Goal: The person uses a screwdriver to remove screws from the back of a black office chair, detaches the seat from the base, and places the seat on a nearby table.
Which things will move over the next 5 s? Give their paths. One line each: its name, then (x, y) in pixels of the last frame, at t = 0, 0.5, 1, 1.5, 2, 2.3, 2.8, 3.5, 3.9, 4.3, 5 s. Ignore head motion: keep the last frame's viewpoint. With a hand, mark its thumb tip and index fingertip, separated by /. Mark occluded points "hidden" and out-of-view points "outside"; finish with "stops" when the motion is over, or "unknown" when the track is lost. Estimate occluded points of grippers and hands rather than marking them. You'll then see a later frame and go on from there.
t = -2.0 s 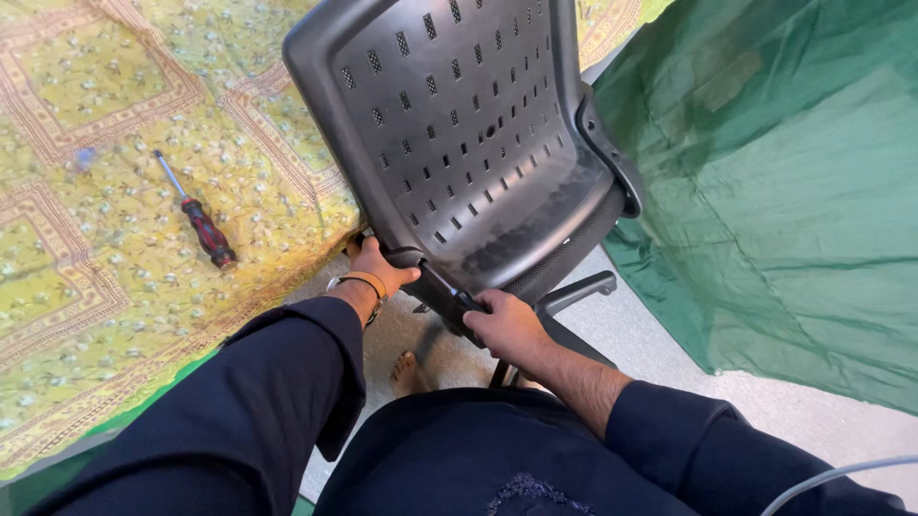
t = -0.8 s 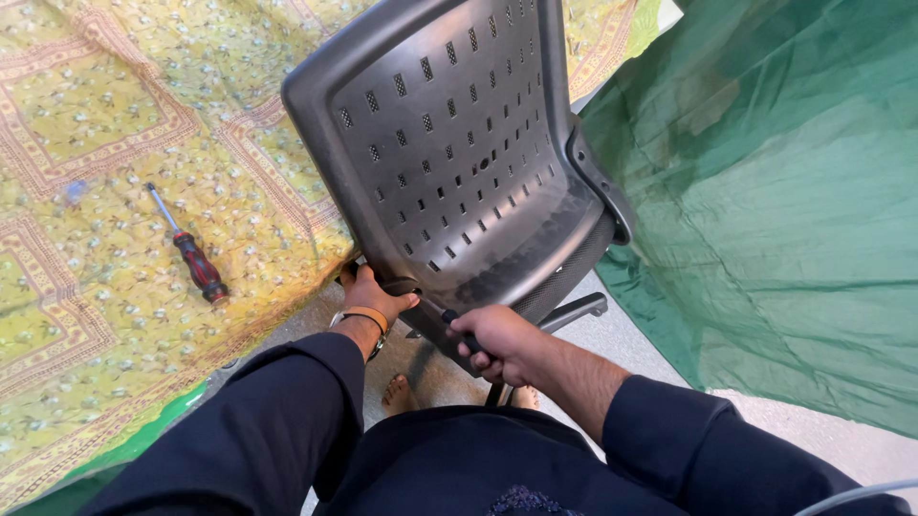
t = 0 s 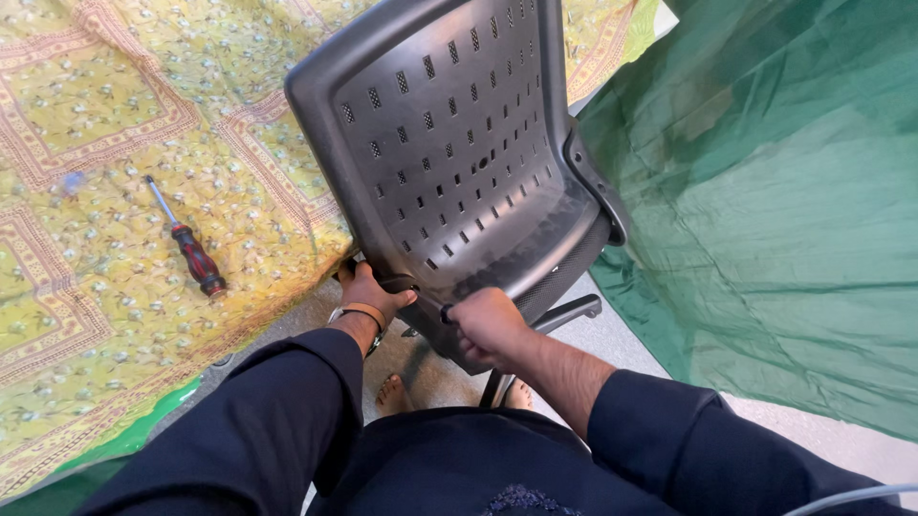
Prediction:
black-handled screwdriver: (448, 314) (448, 315) (449, 315) (450, 316) (442, 307) (437, 302) (442, 302) (436, 304) (438, 305) (447, 313) (432, 299)
left hand: (414, 296)/(368, 270) (414, 297)/(369, 269) (428, 286)/(423, 306) (430, 293)/(437, 307) (428, 294)/(437, 298) (426, 288)/(437, 294) (428, 285)/(435, 293) (427, 286)/(433, 295) (430, 289)/(435, 302) (429, 296)/(435, 295) (422, 284)/(426, 296)
right hand: (443, 307)/(447, 321) (439, 341)/(438, 331) (436, 325)/(446, 312) (450, 307)/(442, 330) (428, 326)/(440, 314) (438, 303)/(442, 314) (426, 301)/(437, 312) (443, 307)/(456, 315) (459, 333)/(452, 313) (443, 324)/(453, 342) (463, 335)/(441, 302)

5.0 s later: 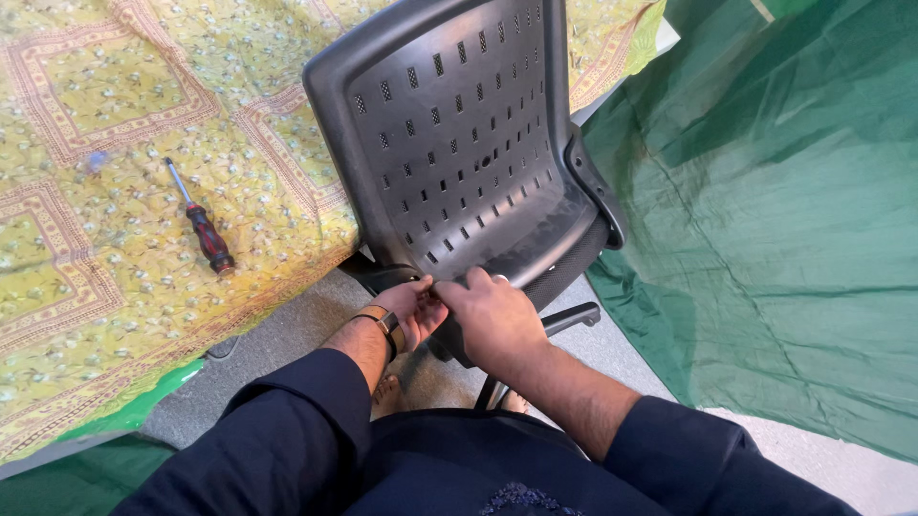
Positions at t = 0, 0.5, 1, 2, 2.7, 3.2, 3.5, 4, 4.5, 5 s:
black-handled screwdriver: (436, 291) (436, 290) (435, 289) (443, 303) (452, 292) (449, 295) (451, 297) (454, 306) (450, 308) (433, 299)
right hand: (467, 323)/(445, 291) (455, 327)/(440, 295) (459, 324)/(450, 292) (446, 316)/(465, 314) (453, 303)/(452, 281) (461, 325)/(455, 288) (457, 318)/(465, 287) (465, 337)/(476, 312) (448, 325)/(467, 311) (434, 336)/(429, 304)

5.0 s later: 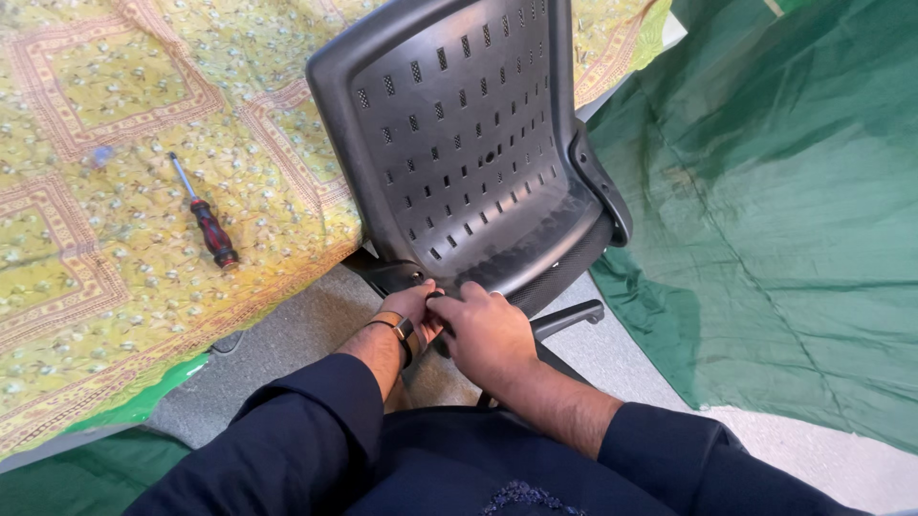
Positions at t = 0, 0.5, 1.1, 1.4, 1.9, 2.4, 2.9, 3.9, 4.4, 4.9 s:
black-handled screwdriver: (438, 298) (439, 295) (439, 288) (447, 285) (433, 288) (432, 287) (442, 273) (447, 279) (447, 291) (445, 292)
right hand: (439, 334)/(434, 302) (467, 333)/(444, 309) (442, 305)/(453, 288) (444, 302)/(475, 293) (434, 323)/(442, 269) (437, 304)/(436, 271) (451, 302)/(432, 283) (450, 290)/(467, 283) (450, 308)/(462, 294) (446, 309)/(466, 293)

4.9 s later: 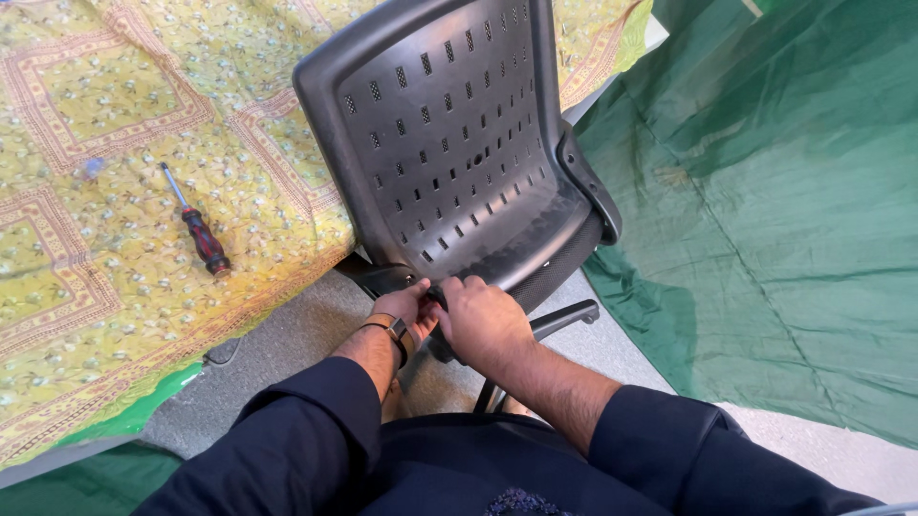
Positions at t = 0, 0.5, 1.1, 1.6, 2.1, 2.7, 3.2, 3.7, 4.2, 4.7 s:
black-handled screwdriver: (436, 295) (443, 288) (421, 291) (426, 293) (430, 294) (452, 308) (446, 305) (449, 316) (445, 323) (456, 316)
left hand: (424, 281)/(425, 287) (419, 278)/(422, 282) (420, 275)/(425, 282) (415, 273)/(425, 279) (422, 276)/(425, 281) (433, 291)/(440, 296) (427, 289)/(431, 299) (431, 297)/(433, 302) (427, 301)/(428, 307) (431, 299)/(432, 301)
right hand: (436, 312)/(456, 296) (434, 300)/(464, 291) (415, 317)/(440, 287) (454, 322)/(444, 299) (438, 324)/(456, 298) (457, 321)/(467, 315) (448, 314)/(459, 317) (450, 332)/(463, 337) (453, 343)/(461, 344) (472, 337)/(478, 341)

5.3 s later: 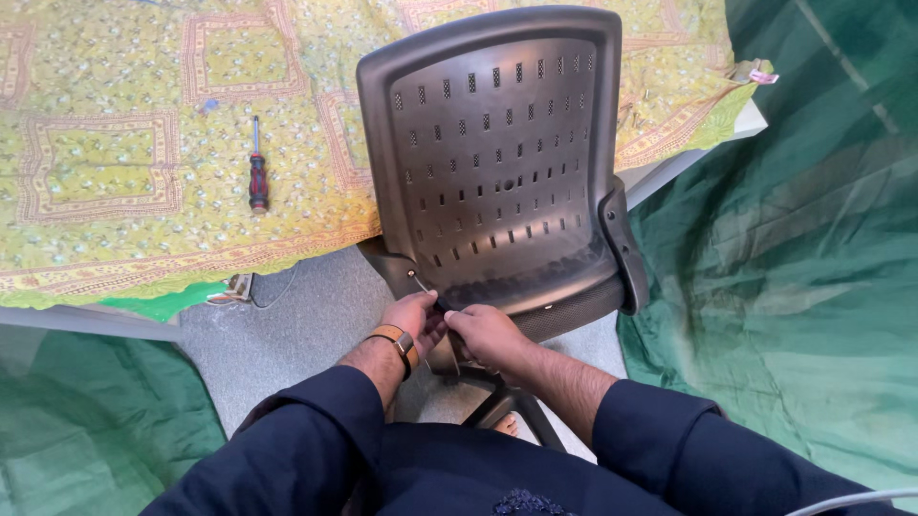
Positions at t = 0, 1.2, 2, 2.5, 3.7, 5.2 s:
black-handled screwdriver: (443, 307) (424, 298) (436, 300) hidden (430, 298) (431, 290)
right hand: (451, 314)/(452, 334) (421, 311)/(430, 293) (428, 303)/(458, 308) (446, 312)/(445, 291) (439, 330)/(432, 312) (436, 324)/(429, 296)

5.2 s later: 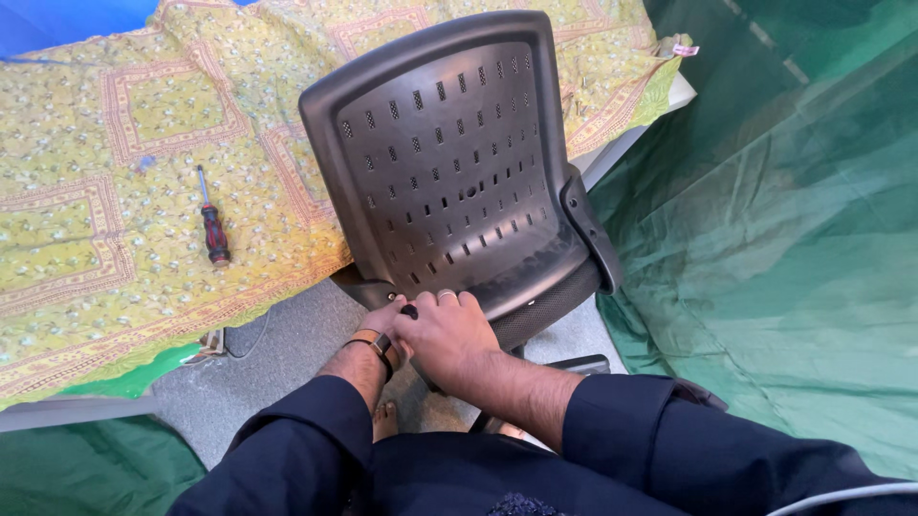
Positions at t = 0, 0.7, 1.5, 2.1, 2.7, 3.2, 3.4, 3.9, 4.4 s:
black-handled screwdriver: (409, 311) (414, 313) (421, 315) (415, 315) (410, 319) (410, 312) (416, 320) (409, 328) (400, 332)
right hand: (421, 347)/(408, 321) (424, 344)/(417, 312) (409, 317)/(435, 301) (415, 322)/(433, 327) (399, 338)/(425, 318) (418, 344)/(416, 327) (407, 324)/(419, 334) (398, 348)/(415, 321) (414, 365)/(400, 355)

